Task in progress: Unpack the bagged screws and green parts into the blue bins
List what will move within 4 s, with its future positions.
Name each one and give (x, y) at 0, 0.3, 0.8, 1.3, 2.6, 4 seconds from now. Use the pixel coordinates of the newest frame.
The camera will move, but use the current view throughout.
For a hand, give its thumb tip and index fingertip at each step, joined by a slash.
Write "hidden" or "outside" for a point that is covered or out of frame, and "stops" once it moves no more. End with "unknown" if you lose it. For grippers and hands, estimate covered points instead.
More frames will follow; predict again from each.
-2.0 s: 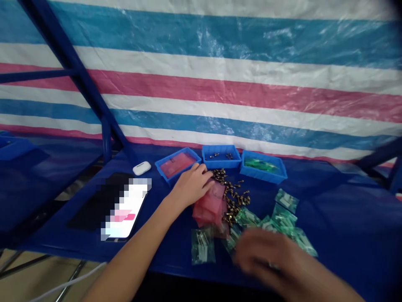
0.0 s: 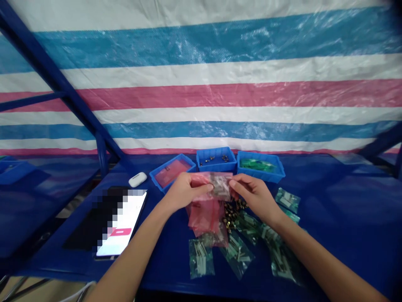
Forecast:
pink plastic bag: (212, 185) (177, 164) (176, 166) (178, 167) (172, 172) (172, 172)
left hand: (211, 185)/(210, 188) (173, 165)/(177, 162) (173, 169)/(176, 170) (164, 171)/(173, 172) (188, 173)/(192, 171) (199, 177)/(207, 170)
right hand: (231, 183)/(227, 186) (235, 177)/(229, 184) (233, 180)/(228, 188) (233, 180)/(228, 188) (229, 195)/(227, 195) (207, 227)/(205, 209)

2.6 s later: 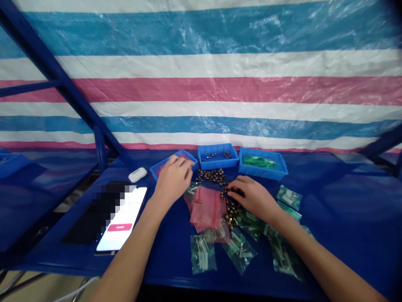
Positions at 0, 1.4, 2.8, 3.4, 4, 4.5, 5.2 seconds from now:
pink plastic bags: (207, 206) (203, 210) (222, 177) (225, 180) (228, 195) (182, 164) (181, 165)
left hand: (190, 168)/(194, 167) (201, 172)/(209, 166) (218, 179)/(215, 178) (227, 192)/(225, 171) (225, 191)/(220, 187) (174, 165)/(179, 162) (178, 165)/(173, 170)
right hand: (231, 192)/(229, 191) (209, 223)/(207, 205) (229, 185)/(224, 181) (237, 180)/(234, 178) (232, 184)/(230, 181) (234, 180)/(230, 182) (231, 183)/(228, 188)

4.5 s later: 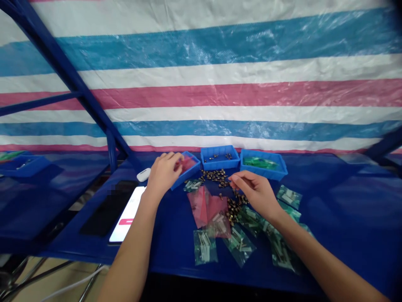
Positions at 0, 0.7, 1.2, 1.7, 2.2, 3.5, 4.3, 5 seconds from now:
pink plastic bags: (185, 163) (184, 164) (177, 169) (177, 169) (177, 169) (177, 169) (177, 169) hidden
pink plastic bags: (202, 206) (202, 206) (202, 206) (202, 207) (221, 177) (217, 174) (218, 179) (182, 164)
left hand: (179, 166)/(183, 163) (182, 165)/(177, 170) (185, 163)/(178, 169) (202, 168)/(199, 171) (214, 171)/(219, 179) (219, 177)/(217, 178) (221, 182)/(220, 178) (179, 168)/(187, 164)
right hand: (234, 178)/(230, 181) (231, 182)/(228, 186) (226, 193)/(221, 193) (213, 210)/(202, 206) (232, 178)/(228, 177) (227, 183)/(227, 172) (227, 185)/(228, 187) (228, 183)/(226, 189)

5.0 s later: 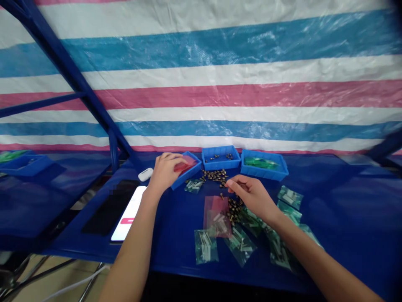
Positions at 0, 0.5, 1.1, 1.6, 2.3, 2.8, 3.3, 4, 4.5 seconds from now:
green bag of parts: (251, 221) (251, 221) (251, 221) (251, 221) (251, 221) (232, 202) (222, 186) (226, 182) (222, 186)
left hand: (180, 168)/(188, 164) (178, 168)/(191, 162) (195, 167)/(196, 163) (209, 172)/(209, 164) (216, 178)/(218, 170) (221, 183)/(225, 176) (219, 181)/(223, 174) (225, 184)/(224, 181) (213, 187)/(226, 180)
right hand: (229, 182)/(227, 189) (226, 185)/(226, 194) (223, 196)/(222, 197) (227, 173)/(228, 170) (273, 236)/(270, 205) (235, 213)/(235, 189) (227, 184)/(227, 188) (234, 183)/(230, 179) (234, 185)/(226, 181)

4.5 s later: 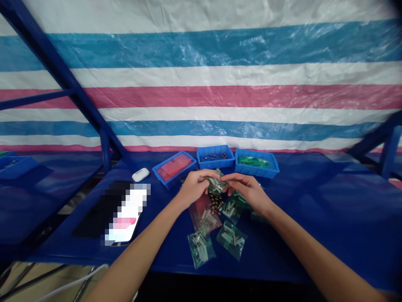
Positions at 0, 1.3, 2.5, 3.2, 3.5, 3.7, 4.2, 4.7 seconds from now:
green bag of parts: (217, 184) hidden (263, 161) (263, 161) (263, 161) (263, 161) (263, 161) hidden
green bag of parts: (280, 193) (280, 193) (280, 193) (252, 184) (253, 180) (238, 179) (222, 186) (248, 158)
left hand: (208, 186)/(220, 178) (201, 172)/(205, 166) (208, 175)/(213, 167) (210, 177)/(214, 171) (211, 178)/(215, 173) (215, 179)/(218, 174) (215, 184)/(218, 185) (212, 173)/(216, 173)
right hand: (228, 182)/(220, 179) (222, 157)/(214, 155) (275, 151)/(274, 149) (247, 182)/(254, 180) (255, 182)/(254, 182) (240, 177)/(239, 180) (228, 186)/(222, 182) (253, 161)/(251, 160)

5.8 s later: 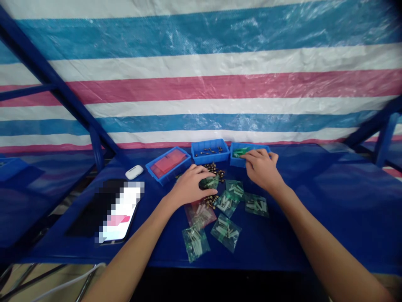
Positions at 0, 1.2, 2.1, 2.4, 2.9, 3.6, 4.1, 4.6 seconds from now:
green bag of parts: (210, 182) (256, 150) (253, 152) (253, 152) (253, 152) hidden hidden hidden
green bag of parts: (234, 190) (234, 190) (235, 183) (234, 168) (218, 177) (256, 145) (246, 152) (246, 152)
green bag of parts: (256, 205) (256, 205) (256, 205) (256, 205) (256, 205) (256, 205) (256, 205) (244, 189)
left hand: (217, 191)/(216, 177) (201, 165)/(202, 168) (202, 170)/(206, 167) (209, 172)/(211, 171) (213, 181)/(215, 176) (203, 164)/(205, 161) (203, 169)/(205, 161) (205, 171)/(207, 162)
right hand: (248, 160)/(240, 158) (265, 150)/(258, 144) (234, 188)/(239, 181) (231, 169)/(235, 167) (221, 180)/(218, 177) (262, 148)/(258, 141) (249, 164)/(249, 166) (241, 187)/(250, 187)

